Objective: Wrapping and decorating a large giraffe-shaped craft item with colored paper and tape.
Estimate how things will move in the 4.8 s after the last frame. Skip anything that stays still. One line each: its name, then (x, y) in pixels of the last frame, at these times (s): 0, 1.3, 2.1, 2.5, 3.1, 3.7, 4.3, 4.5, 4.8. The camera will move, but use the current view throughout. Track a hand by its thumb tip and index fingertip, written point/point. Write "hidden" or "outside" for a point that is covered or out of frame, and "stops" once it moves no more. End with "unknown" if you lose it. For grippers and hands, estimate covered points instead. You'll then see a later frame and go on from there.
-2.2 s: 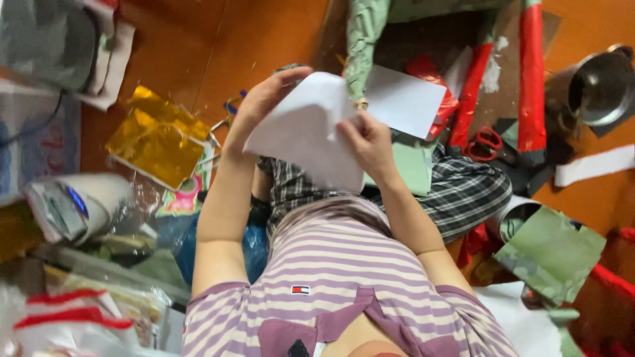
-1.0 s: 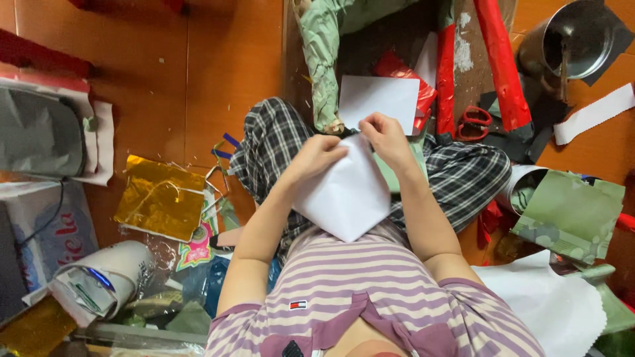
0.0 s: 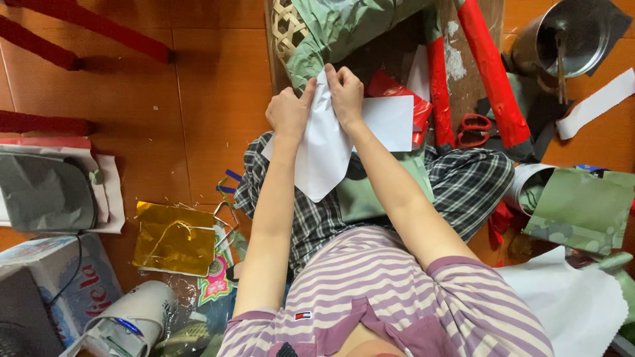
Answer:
white paper sheet: (319, 139) (326, 135) (326, 120) (331, 117) (329, 117) (326, 117) (322, 113) (320, 106) (318, 103)
left hand: (317, 81)/(295, 105) (327, 125)/(307, 107) (327, 113)/(327, 107) (332, 108)/(331, 103) (328, 108)/(326, 100) (324, 115)/(335, 116) (330, 124)/(332, 116) (329, 122)/(332, 122) (329, 121)/(332, 122)
right hand: (327, 66)/(336, 83) (322, 92)/(318, 94) (338, 139)/(326, 131) (334, 146)/(324, 145) (350, 158)/(349, 156) (338, 130)/(342, 123) (345, 149)/(340, 133) (333, 169)/(321, 156) (330, 153)/(321, 149)

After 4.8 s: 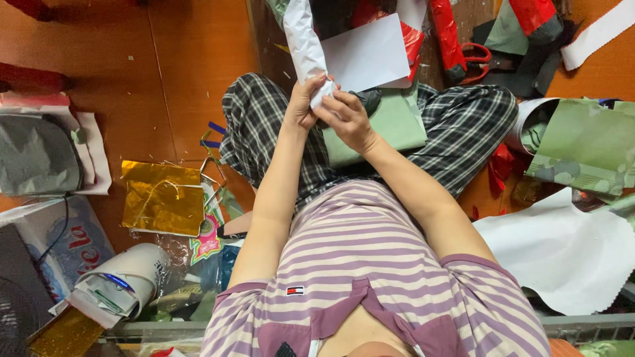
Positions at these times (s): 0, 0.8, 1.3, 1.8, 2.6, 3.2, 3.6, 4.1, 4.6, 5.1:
white paper sheet: (308, 52) (308, 48) (302, 42) (299, 42) (297, 34) stops
white paper sheet: (364, 54) (364, 54) (358, 50) (360, 60) (328, 98) (321, 110) (285, 100) (295, 94) (293, 87) (312, 83)
left hand: (322, 74)/(326, 75) (304, 74)/(323, 65) (312, 65)/(318, 64) (314, 67)/(325, 69) (298, 88)/(277, 82) (291, 98)/(310, 86) (281, 98)/(310, 85) (307, 94)/(314, 85) (306, 85)/(308, 75) (311, 70)/(299, 56)
right hand: (325, 111)/(315, 108) (310, 76)/(317, 67) (385, 45)/(407, 29) (379, 84)/(379, 63) (333, 124)/(327, 105) (350, 131)/(359, 88) (322, 108)/(325, 103) (315, 81)/(323, 77) (303, 64)/(315, 45) (301, 56)/(306, 25)

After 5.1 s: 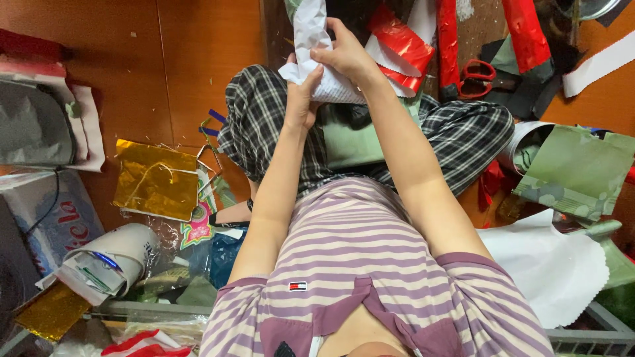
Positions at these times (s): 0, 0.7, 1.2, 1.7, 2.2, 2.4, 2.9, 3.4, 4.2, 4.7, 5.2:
white paper sheet: (325, 83) (336, 91) (353, 86) (339, 85) (340, 88) (334, 84) (337, 78) (341, 78) (325, 87) (311, 85) (311, 85)
black paper sheet: (353, 115) (353, 115) (353, 115) (353, 115) (353, 115) (353, 115) (353, 115) (353, 115) (345, 123) (329, 143) (333, 136)
left hand: (320, 69)/(308, 53) (325, 71)/(314, 50) (334, 72)/(323, 48) (328, 61)/(327, 49) (327, 67)/(324, 50) (331, 65)/(320, 48) (332, 69)/(322, 50) (318, 68)/(319, 54) (305, 60)/(287, 47) (299, 124)/(314, 128) (305, 119)/(317, 125)
right hand: (311, 53)/(319, 22) (360, 53)/(357, 36) (337, 83)/(331, 77) (333, 57)/(328, 55) (303, 42)/(335, 0) (301, 30)/outside (345, 28)/(345, 12) (308, 97)/(324, 58) (345, 130)/(349, 124) (338, 154)/(320, 144) (362, 154)/(342, 153)

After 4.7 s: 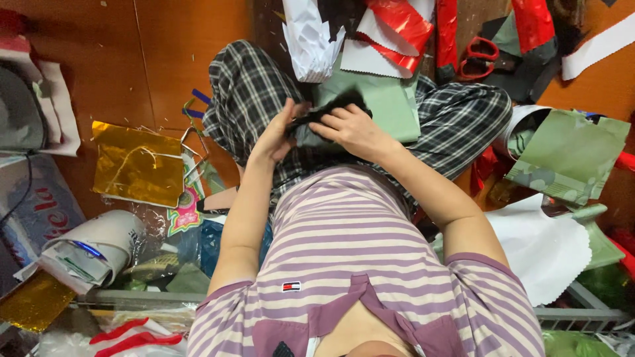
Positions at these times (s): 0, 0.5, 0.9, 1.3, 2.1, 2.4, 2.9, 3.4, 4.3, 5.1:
white paper sheet: (314, 56) (314, 56) (314, 56) (314, 56) (314, 56) (314, 56) (314, 56) (314, 56) (313, 37) (327, 34)
black paper sheet: (327, 119) (331, 112) (330, 110) (330, 104) (314, 95) (313, 88) (307, 71) (315, 65) (334, 71) (350, 64)
left hand: (292, 101)/(308, 106) (298, 97)/(310, 103) (315, 100)/(318, 96) (305, 95)/(317, 92) (284, 88)/(305, 81) (277, 86)/(301, 76) (296, 84)/(303, 69) (306, 71)/(308, 62) (314, 46)/(313, 32) (323, 45)/(321, 36)
right hand: (334, 133)/(314, 122) (359, 132)/(338, 132) (365, 123)/(354, 126) (373, 107)/(364, 108) (343, 81)/(341, 43) (375, 56)/(375, 24) (319, 67)/(322, 60) (318, 52)/(325, 50) (314, 44)/(323, 34) (324, 89)/(312, 78)

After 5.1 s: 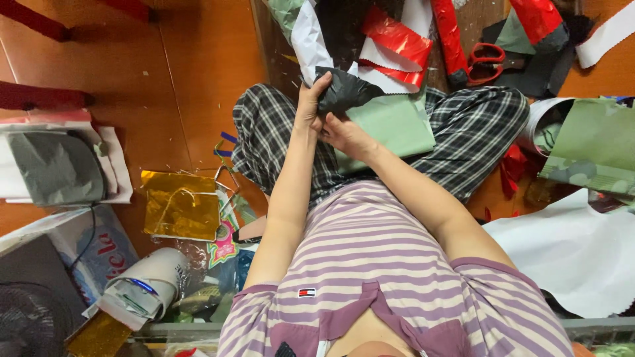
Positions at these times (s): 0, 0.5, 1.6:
black paper sheet: (343, 90) (336, 88) (329, 99)
right hand: (331, 114)/(319, 105) (329, 80)/(356, 57) (287, 44)/(306, 8)

